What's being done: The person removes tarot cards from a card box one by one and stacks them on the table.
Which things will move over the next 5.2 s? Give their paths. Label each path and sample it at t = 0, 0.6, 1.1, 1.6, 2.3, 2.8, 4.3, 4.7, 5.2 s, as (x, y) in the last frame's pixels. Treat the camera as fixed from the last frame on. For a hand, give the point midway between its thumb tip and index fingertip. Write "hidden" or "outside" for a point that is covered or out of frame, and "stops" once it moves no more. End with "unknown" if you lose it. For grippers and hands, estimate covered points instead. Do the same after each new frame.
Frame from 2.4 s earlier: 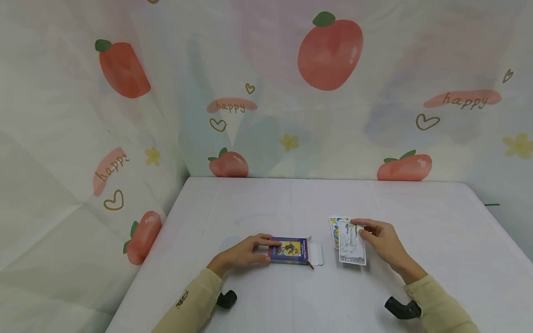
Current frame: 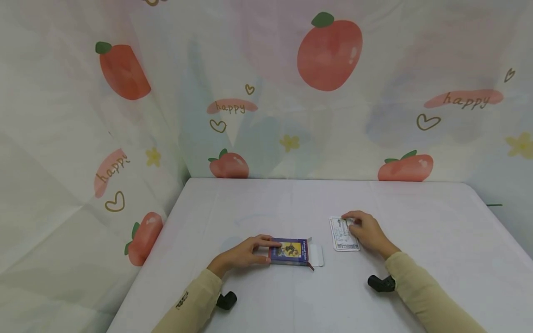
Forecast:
right hand: (356, 222) (355, 216) (337, 234) (323, 250) (320, 252) (316, 255) (321, 255) (322, 254) (326, 250)

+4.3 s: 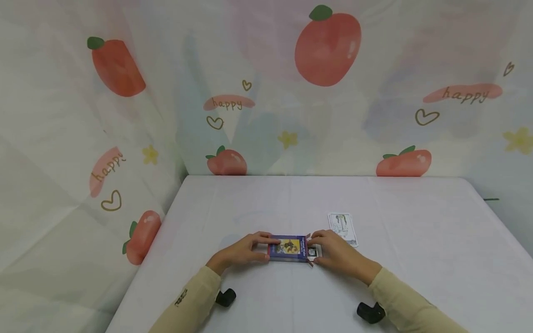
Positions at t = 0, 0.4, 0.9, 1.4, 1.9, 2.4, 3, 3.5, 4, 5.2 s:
colorful illustrated tarot card: (313, 251) (313, 250) (314, 249) (315, 248) (318, 248) (322, 247) (331, 242) (340, 236) (345, 235) (353, 228)
right hand: (319, 252) (321, 251) (324, 247) (329, 248) (333, 247) (338, 244) (351, 233) (355, 228) (361, 223) (362, 212)

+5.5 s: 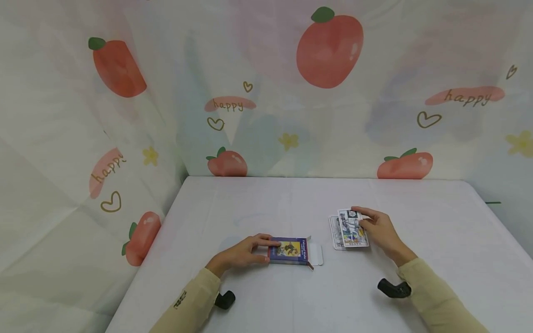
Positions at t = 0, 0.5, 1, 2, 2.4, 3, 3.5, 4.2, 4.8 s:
right hand: (364, 214) (361, 215) (359, 216) (356, 219) stops

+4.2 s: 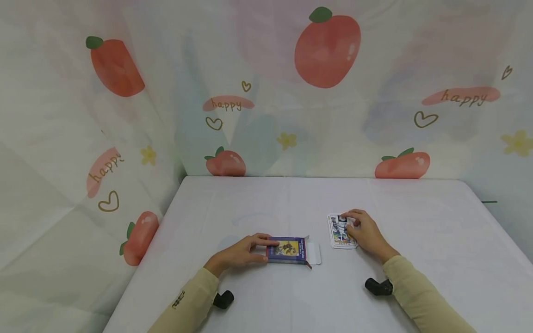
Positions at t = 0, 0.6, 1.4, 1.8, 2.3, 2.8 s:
right hand: (353, 221) (352, 221) (353, 219) (334, 231) (322, 244) (317, 250)

